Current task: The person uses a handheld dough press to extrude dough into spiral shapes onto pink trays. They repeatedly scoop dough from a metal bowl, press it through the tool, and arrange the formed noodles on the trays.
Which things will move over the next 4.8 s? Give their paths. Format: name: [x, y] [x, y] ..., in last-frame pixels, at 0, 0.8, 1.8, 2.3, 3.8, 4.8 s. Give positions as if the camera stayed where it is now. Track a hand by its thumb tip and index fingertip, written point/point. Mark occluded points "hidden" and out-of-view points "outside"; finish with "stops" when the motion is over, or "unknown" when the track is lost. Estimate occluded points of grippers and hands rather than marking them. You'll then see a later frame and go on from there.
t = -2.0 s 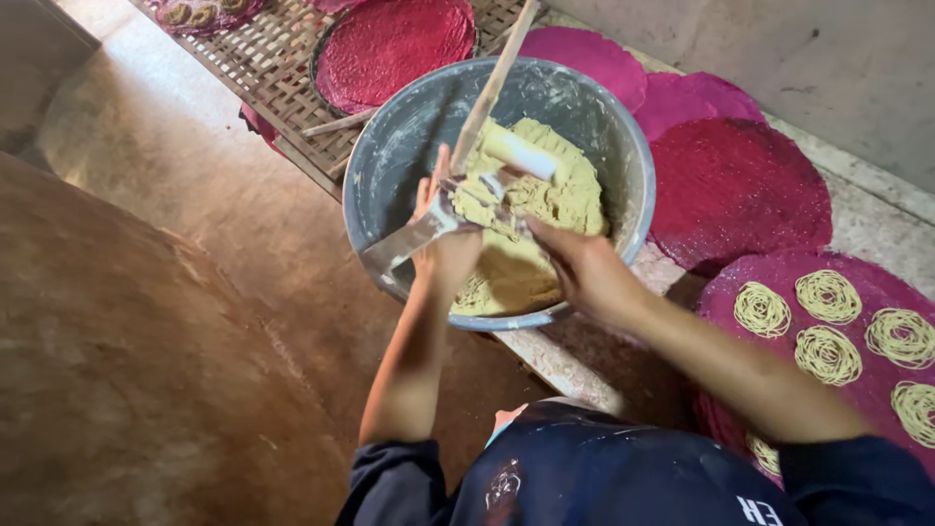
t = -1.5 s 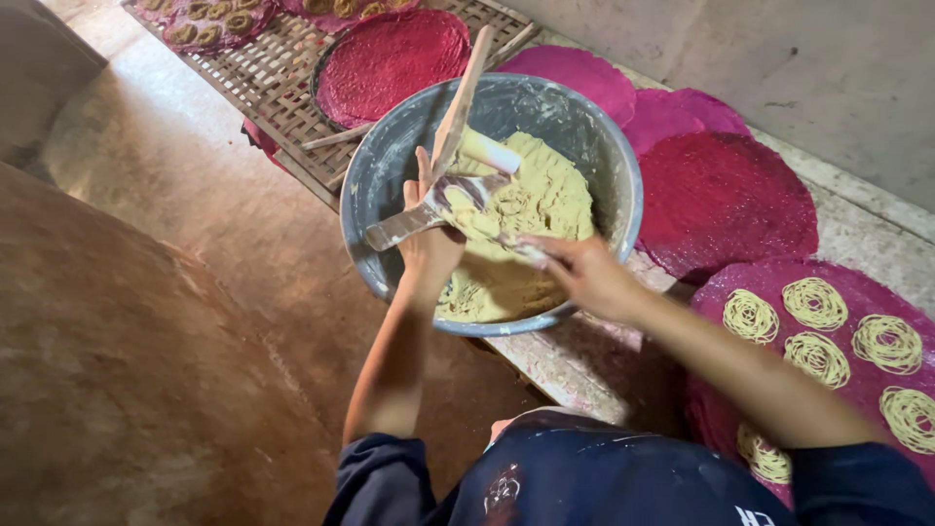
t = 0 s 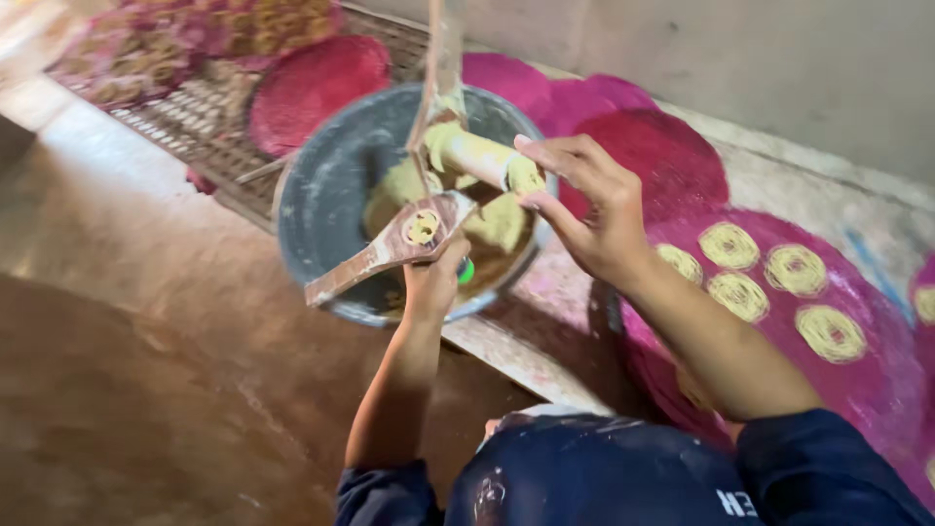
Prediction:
wooden dough press: [430, 197] [535, 297] [829, 387] [825, 402] [829, 349] outside
left hand: [465, 241]/[455, 223] [586, 337]/[604, 335] [833, 449]/[863, 409] [731, 286]/[751, 290] [738, 242]/[776, 252] [569, 256]/[578, 230]
right hand: [539, 194]/[539, 149] [784, 291]/[790, 190] outside/[857, 468] [909, 475]/outside [908, 413]/[915, 474] outside/[923, 466]

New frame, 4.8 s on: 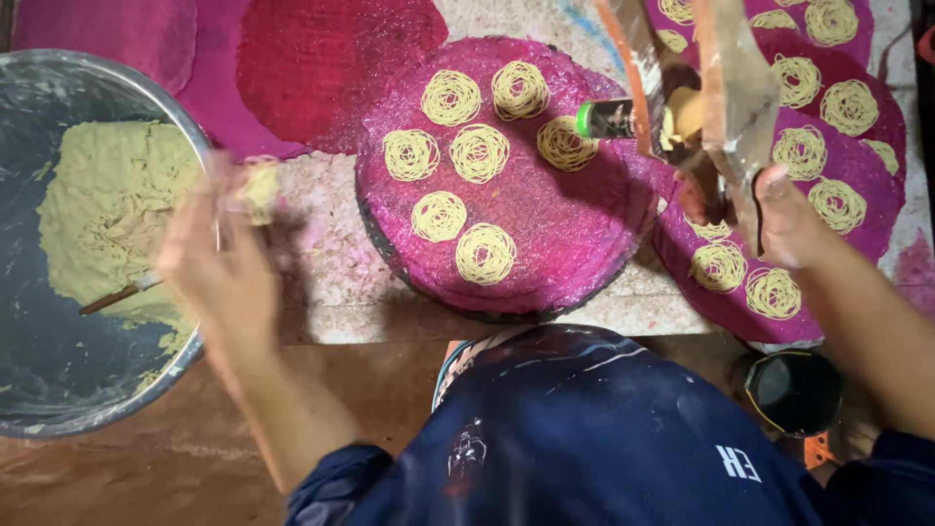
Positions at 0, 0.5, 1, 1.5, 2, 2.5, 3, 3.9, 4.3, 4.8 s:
wooden dough press: [698, 110] [564, 165] [558, 151] [548, 124] [558, 108] [569, 94] [656, 123] outside outside outside
left hand: [253, 206]/[237, 162] [395, 96]/[432, 101] [406, 105]/[435, 107] [403, 73]/[425, 75] [420, 57]/[459, 54] [505, 165]/[510, 131] [498, 193]/[507, 168] [410, 244]/[409, 214] [377, 285]/[379, 254] [556, 264]/[584, 245]
right hand: [782, 170]/[686, 185] [619, 175]/[643, 229] [597, 156]/[634, 198] [596, 139]/[625, 179] [617, 124]/[642, 161] [626, 122]/[633, 156] [714, 191]/[653, 203] [620, 49]/[647, 36] [630, 24]/outside [849, 331]/[868, 321]

